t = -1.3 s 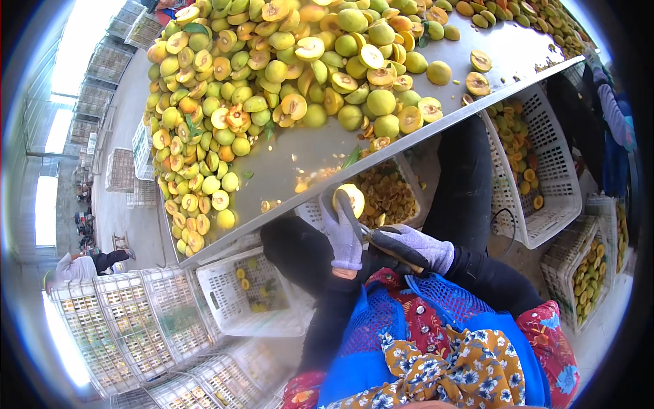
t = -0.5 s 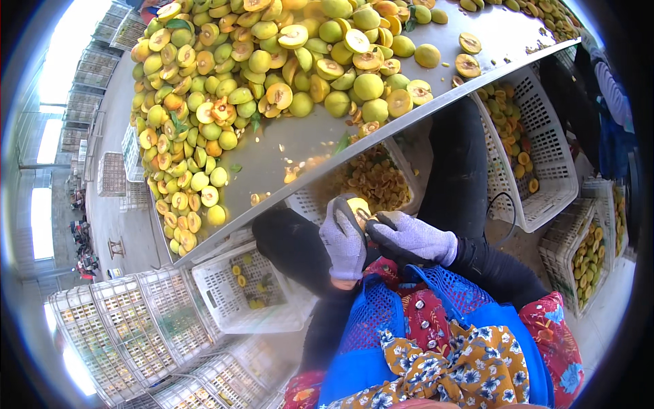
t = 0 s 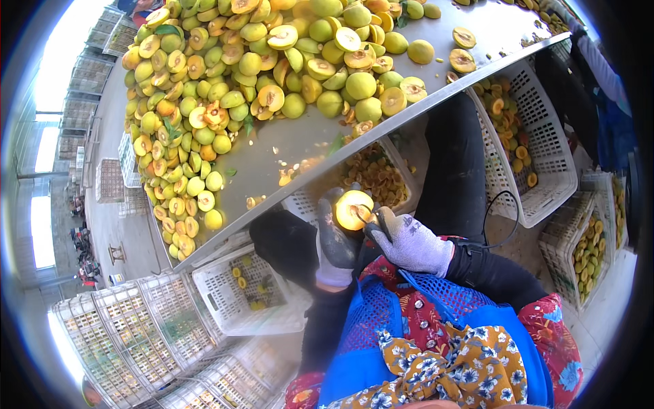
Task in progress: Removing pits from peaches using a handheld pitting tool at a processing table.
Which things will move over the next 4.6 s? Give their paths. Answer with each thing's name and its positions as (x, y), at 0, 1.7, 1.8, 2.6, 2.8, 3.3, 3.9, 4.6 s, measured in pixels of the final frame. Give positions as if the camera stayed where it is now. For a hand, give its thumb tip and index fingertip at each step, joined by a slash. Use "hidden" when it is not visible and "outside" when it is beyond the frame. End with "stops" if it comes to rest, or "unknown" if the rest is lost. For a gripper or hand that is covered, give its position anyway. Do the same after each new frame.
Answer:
wooden-handled pitting tool: (372, 218) (383, 240) (386, 218) (388, 188) (360, 183) (370, 225) (383, 225) (375, 208)
yellow-green peach half: (354, 210) (352, 208) (332, 225) hidden hidden hidden hidden hidden
yellow-green peach half: (271, 98) (271, 98) (271, 98) (289, 109) (316, 164) (347, 222) (360, 204) (263, 247)
left hand: (336, 205)/(345, 191) (344, 209)/(354, 201) (342, 225)/(328, 215) (292, 112)/(277, 103) (304, 151)/(319, 146) (328, 201)/(350, 201) (345, 192)/(355, 188) (248, 243)/(252, 239)
right hand: (371, 230)/(383, 224) (381, 211)/(382, 238) (381, 205)/(384, 234) (378, 197)/(385, 192) (362, 197)/(373, 188) (362, 241)/(378, 228) (369, 222)/(376, 239) (357, 200)/(364, 222)

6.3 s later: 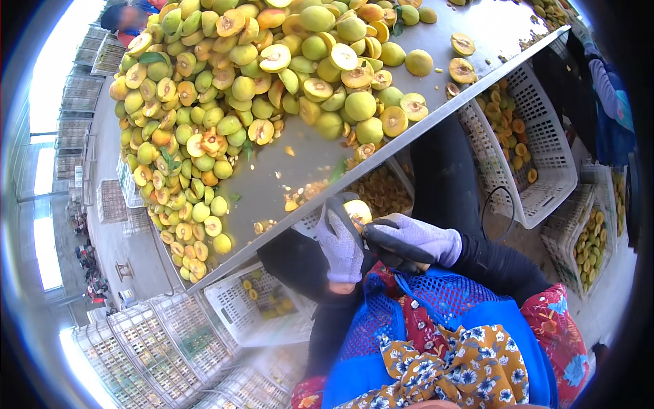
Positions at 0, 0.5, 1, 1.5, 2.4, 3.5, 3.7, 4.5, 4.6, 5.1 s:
wooden-handled pitting tool: (380, 235) (378, 248) (375, 236) (354, 211) (372, 237) (379, 232) (382, 237) (380, 231) (377, 241) (377, 250)
yellow-green peach half: (357, 214) (276, 266) hidden hidden hidden hidden hidden hidden hidden hidden
yellow-green peach half: (261, 131) (261, 131) (264, 135) (327, 200) (347, 214) (290, 254) hidden hidden hidden hidden
yellow-green peach half: hidden hidden hidden hidden hidden hidden hidden (328, 208) (335, 216) (339, 229)
left hand: (328, 202)/(348, 200) (276, 261)/(258, 256) (264, 133)/(247, 137) (333, 204)/(324, 185) (335, 215)/(340, 203) (292, 252)/(273, 247) (254, 238)/(234, 233) (338, 219)/(323, 190) (349, 226)/(332, 198) (352, 234)/(327, 211)
right hand: (366, 234)/(371, 251) (377, 262)/(373, 258) (385, 263)/(374, 252) (356, 232)/(360, 217) (365, 241)/(365, 248) (364, 220)/(365, 246) (369, 227)/(362, 239) (373, 210)/(369, 239) (365, 227)/(365, 248) (362, 237)/(365, 258)

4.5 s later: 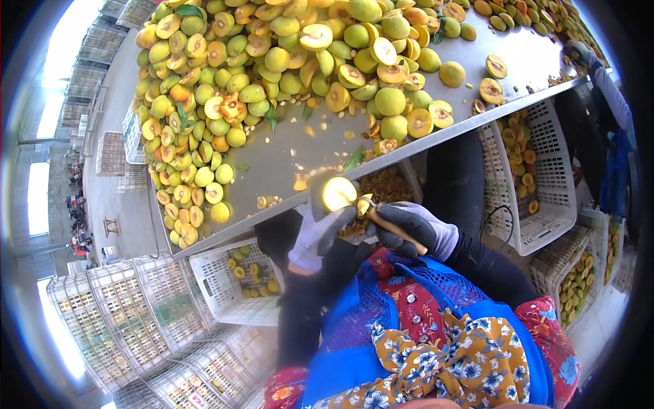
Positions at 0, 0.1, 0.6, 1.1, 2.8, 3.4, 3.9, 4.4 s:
wooden-handled pitting tool: (388, 226) (385, 235) (383, 244) (370, 233) (387, 225) (388, 222) (359, 214) (379, 233)
yellow-green peach half: (339, 194) (344, 203) (345, 217) (349, 227) (290, 240) hidden hidden hidden
yellow-green peach half: hidden hidden hidden hidden hidden (263, 134) (343, 207) (357, 208)
left hand: (348, 207)/(336, 175) (358, 215)/(344, 186) (358, 225)/(336, 198) (372, 238)/(339, 210) (276, 235)/(281, 225) (264, 145)/(242, 135) (339, 205)/(338, 185) (336, 201)/(356, 194)
right hand: (385, 203)/(376, 232) (376, 218)/(371, 240) (370, 229)/(368, 250) (368, 246)/(378, 233) (383, 211)/(386, 233) (379, 222)/(384, 241) (361, 228)/(374, 218) (372, 216)/(372, 240)

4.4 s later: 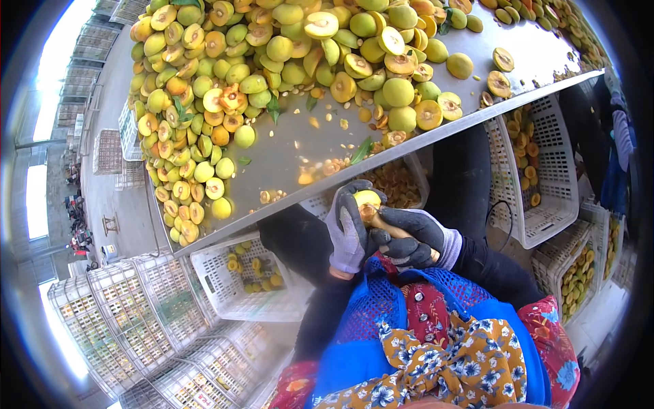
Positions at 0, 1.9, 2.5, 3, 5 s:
wooden-handled pitting tool: (390, 228) (390, 228) (382, 223) (384, 236) (410, 177)
yellow-green peach half: (402, 119) (369, 208) (366, 221) (371, 217) hidden
left hand: (346, 195)/(365, 187) (352, 194)/(362, 187) (376, 219)/(366, 204) (354, 210)/(364, 204) (331, 147)/(366, 150)
right hand: (382, 209)/(383, 235) (386, 231)/(384, 239) (382, 237)/(393, 225) (381, 244)/(384, 248) (406, 189)/(415, 182)

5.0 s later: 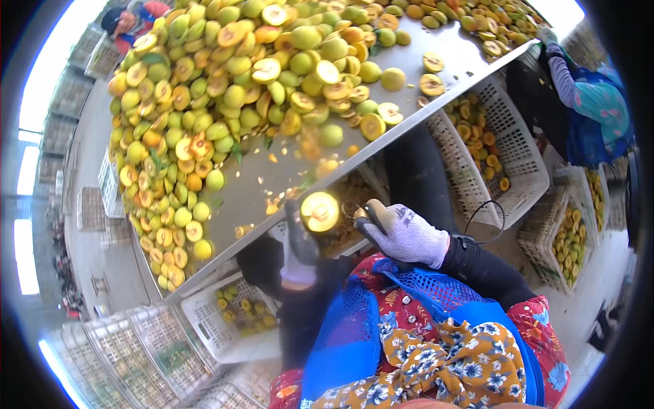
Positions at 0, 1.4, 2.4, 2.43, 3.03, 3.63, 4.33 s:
wooden-handled pitting tool: (364, 215) (365, 241) (356, 236) (359, 233) (339, 222) (358, 237) (355, 245)
yellow-green peach half: (320, 212) (344, 223) hidden hidden hidden hidden hidden
yellow-green peach half: (331, 135) (331, 135) (321, 142) (319, 140) (322, 215) (331, 219) (286, 240)
left hand: (284, 201)/(318, 196) (332, 217)/(346, 210) (331, 149)/(319, 129) (329, 148)/(317, 132) (334, 216)/(325, 200) (316, 215)/(330, 207) (292, 240)/(274, 230)
right hand: (361, 227)/(371, 218) (354, 226)/(355, 244) (349, 238)/(354, 249) (353, 232)/(358, 244) (340, 233)/(349, 223) (347, 219)/(350, 243) (343, 229)/(346, 255)

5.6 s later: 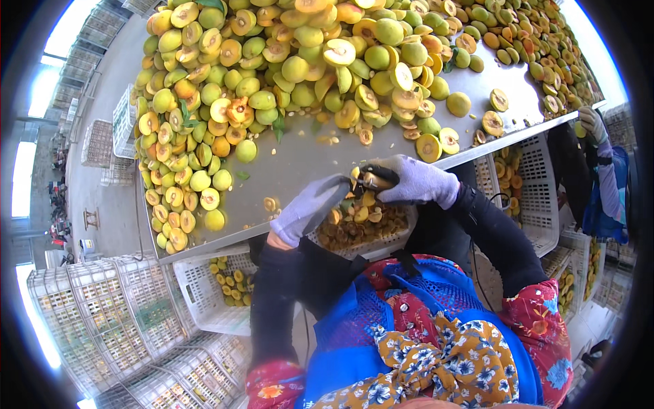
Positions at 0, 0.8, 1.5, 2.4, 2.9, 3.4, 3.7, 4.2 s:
wooden-handled pitting tool: (376, 182) (391, 214) (380, 223) (397, 242) (382, 239) (405, 228) (387, 221) (371, 236)
yellow-green peach half: (347, 115) (362, 128) (362, 215) (348, 217) hidden hidden hidden hidden
yellow-green peach half: (377, 113) (377, 113) (377, 113) (377, 113) (377, 113) (384, 144) (366, 201) (368, 233)
left hand: (343, 192)/(349, 182) (366, 130)/(349, 110) (356, 214)/(349, 191) (324, 202)/(350, 198) (267, 206)/(250, 201) (379, 152)/(375, 122) (357, 189)/(355, 175) (359, 226)/(352, 209)
right hand: (380, 196)/(363, 172) (398, 230)/(396, 208) (381, 239)/(390, 224) (400, 235)/(392, 261) (381, 246)/(386, 247) (405, 235)/(410, 237) (385, 234)/(395, 223) (370, 248)/(381, 239)

